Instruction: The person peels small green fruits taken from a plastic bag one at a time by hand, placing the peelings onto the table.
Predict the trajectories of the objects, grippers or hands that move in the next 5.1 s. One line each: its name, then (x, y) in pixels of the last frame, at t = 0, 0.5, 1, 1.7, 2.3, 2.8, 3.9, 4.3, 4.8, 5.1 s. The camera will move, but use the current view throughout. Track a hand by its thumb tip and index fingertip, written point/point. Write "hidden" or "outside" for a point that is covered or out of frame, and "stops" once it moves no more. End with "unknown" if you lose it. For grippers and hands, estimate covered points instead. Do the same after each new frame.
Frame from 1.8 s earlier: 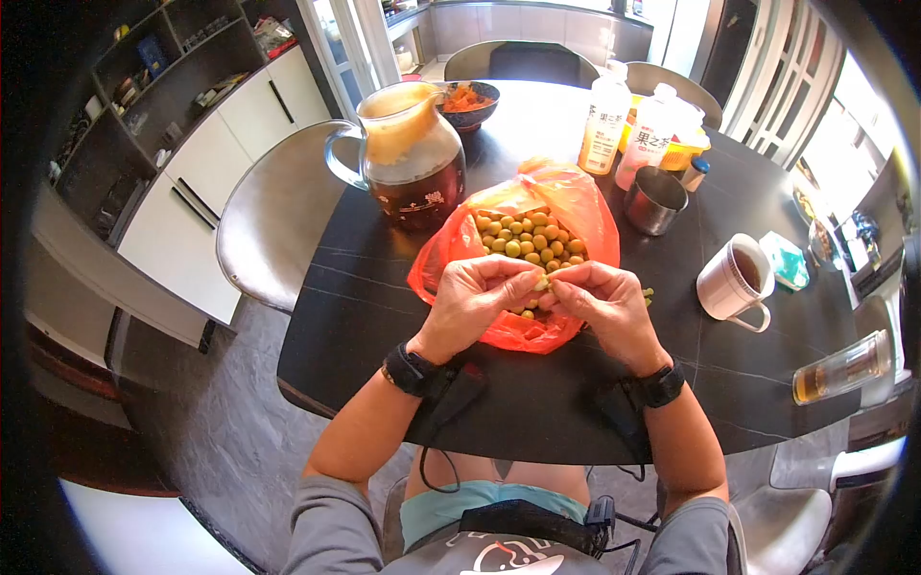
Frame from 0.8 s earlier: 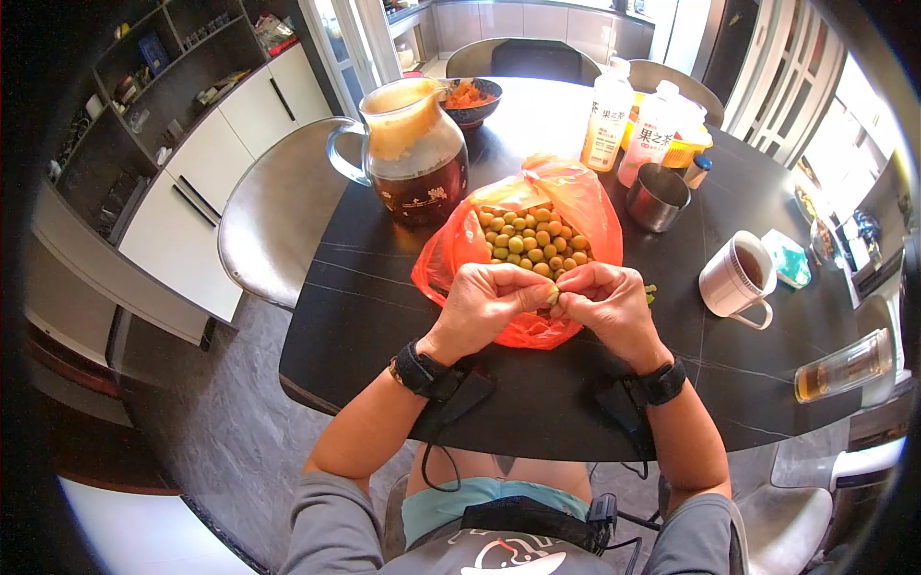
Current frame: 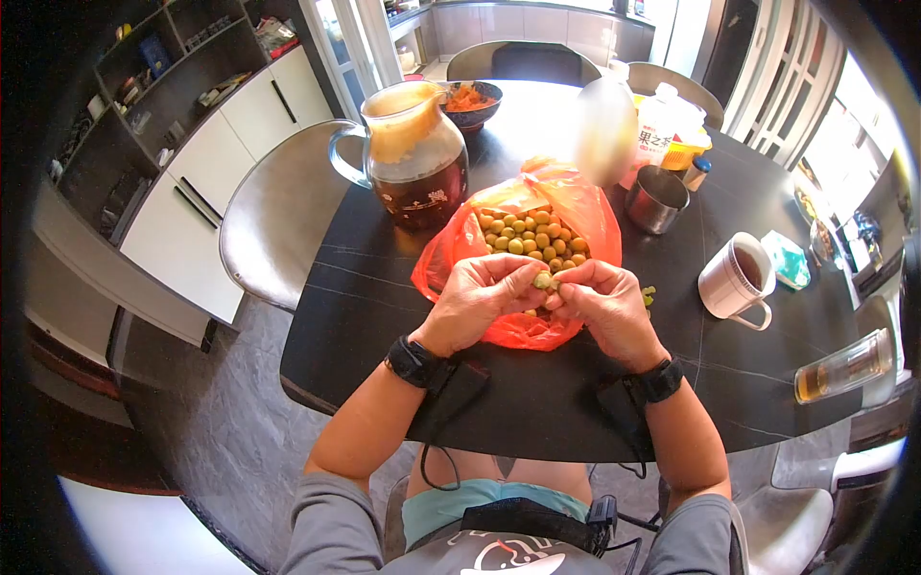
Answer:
left hand: (530, 270)/(541, 268) (534, 274)/(544, 257) (540, 290)/(543, 272) (542, 293)/(544, 282) (540, 291)/(544, 282) (539, 291)/(542, 274) (538, 277)/(540, 265) (543, 281)/(543, 267) stops
right hand: (567, 288)/(558, 284) (566, 285)/(558, 280) (564, 280)/(550, 278) (558, 289)/(551, 287) (558, 288)/(551, 286) (554, 292)/(550, 285) (660, 291)/(656, 291) (655, 291)/(649, 292) (650, 297)/(648, 293) (643, 288)/(647, 284)

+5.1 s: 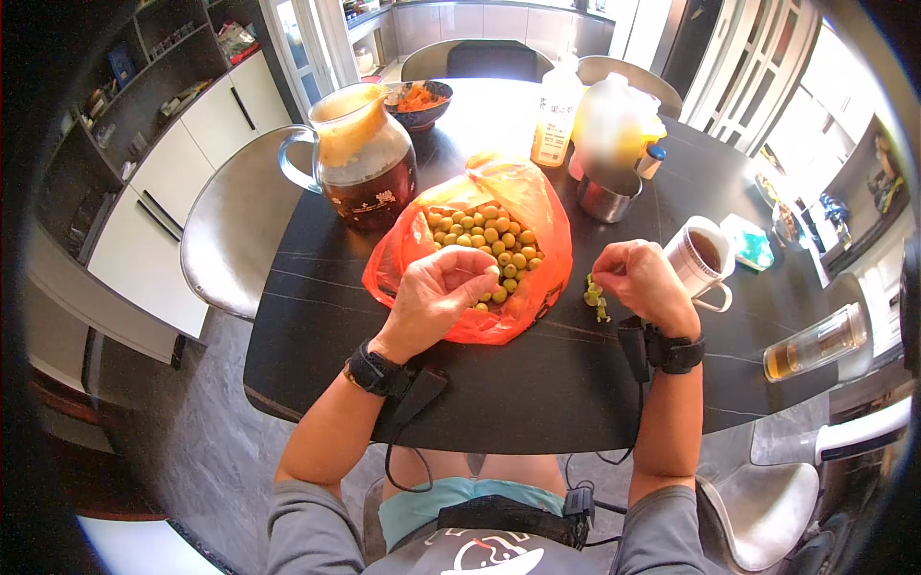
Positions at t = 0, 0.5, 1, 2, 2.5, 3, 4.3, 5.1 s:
small green fruit: (494, 272) (492, 267) (479, 523) hidden hidden hidden hidden hidden
small green fruit: hidden hidden hidden hidden (496, 275) (493, 275) (489, 293) (494, 294)
left hand: (491, 279)/(492, 264) (490, 278)/(488, 262) (444, 541)/(462, 512) (456, 254)/(465, 237) (490, 288)/(496, 262) (488, 289)/(489, 265) (479, 299)/(490, 278) (492, 305)/(494, 286)
right hand: (595, 277)/(600, 273) (598, 245)/(599, 247) (555, 251)/(556, 245) (536, 270)/(536, 262) (511, 280)/(505, 271) (513, 274)/(503, 270) (497, 291)/(494, 289) (504, 290)/(499, 294)

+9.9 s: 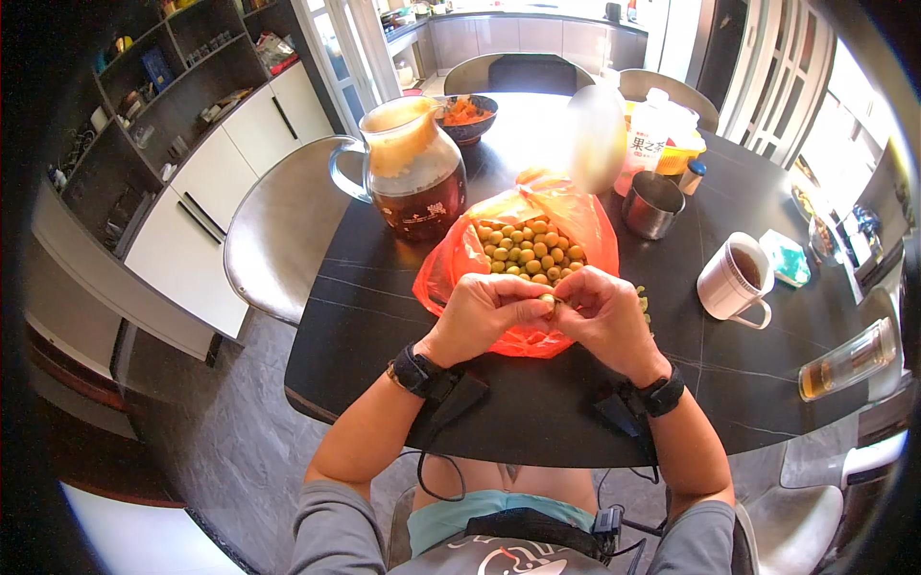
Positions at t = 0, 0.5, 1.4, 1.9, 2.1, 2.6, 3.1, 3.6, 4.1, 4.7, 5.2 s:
small green fruit: (548, 300) (542, 293) (540, 294) (543, 298) (545, 299) (540, 287) (542, 288) (548, 298) (539, 292) (537, 281) (535, 278)
green fruit peel: hidden hidden hidden hidden hidden hidden hidden hidden hidden (555, 281) (633, 295)
left hand: (541, 305)/(548, 291) (542, 299)/(545, 273) (537, 302)/(541, 283) (541, 307)/(547, 291) (541, 306)/(548, 290) (537, 292)/(545, 273) (536, 295)/(542, 281) (539, 302)/(546, 289) (538, 297)/(541, 279) (531, 282)/(541, 269) (535, 287)/(538, 267)
right hand: (554, 307)/(559, 298) (551, 304)/(555, 297) (554, 302)/(546, 292) (555, 302)/(551, 298) (556, 302)/(554, 300) (553, 298)/(544, 287) (556, 298)/(550, 289) (563, 297)/(555, 300) (553, 298)/(547, 293) (567, 290)/(561, 285) (645, 293)/(641, 290)

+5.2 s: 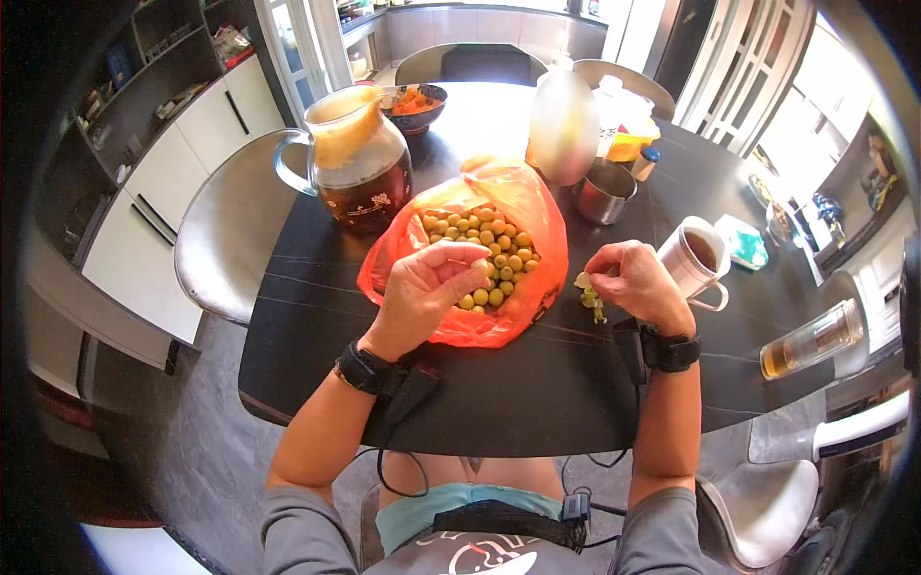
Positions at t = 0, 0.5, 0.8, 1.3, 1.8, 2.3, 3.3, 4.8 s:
small green fruit: (481, 266) (480, 259) (482, 261) (485, 267) (491, 276) (507, 275) hidden hidden
left hand: (480, 276)/(483, 255) (476, 273)/(481, 246) (475, 269)/(481, 246) (477, 274)/(478, 256) (481, 276)/(483, 261) (460, 292)/(461, 278) (466, 267)/(459, 252) (476, 281)/(476, 261)
right hand: (596, 278)/(592, 275) (602, 285)/(596, 280) (603, 282)/(593, 279) (593, 283)/(593, 277) (508, 292)/(506, 270) (512, 283)/(512, 265) outside/(569, 567) (490, 270)/(485, 263)

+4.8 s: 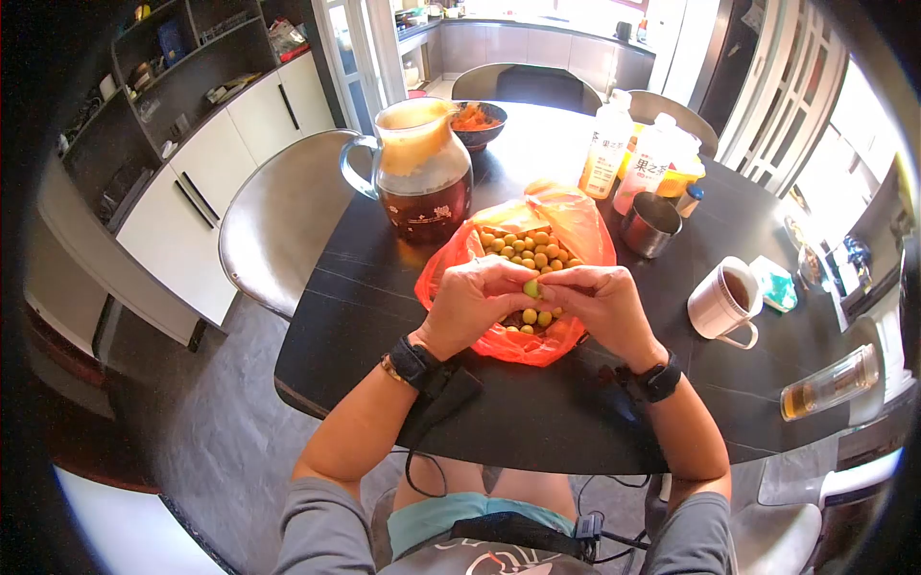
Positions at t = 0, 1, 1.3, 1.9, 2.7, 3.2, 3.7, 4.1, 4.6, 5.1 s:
small green fruit: (532, 287) (538, 304) (537, 309) (537, 310) (539, 315) (538, 306) (536, 311) stops
left hand: (532, 300)/(533, 281) (536, 312)/(538, 294) (538, 317)/(538, 300) (536, 322)/(534, 300) (536, 323)/(540, 305) (539, 320)/(538, 301) (535, 325)/(537, 306) stops
right hand: (547, 292)/(542, 284) (552, 308)/(547, 300) (549, 309)/(545, 304) (552, 314)/(546, 307) (548, 312)/(543, 311) (553, 310)/(548, 307) (547, 317)/(543, 311) (547, 318)/(546, 317) stops

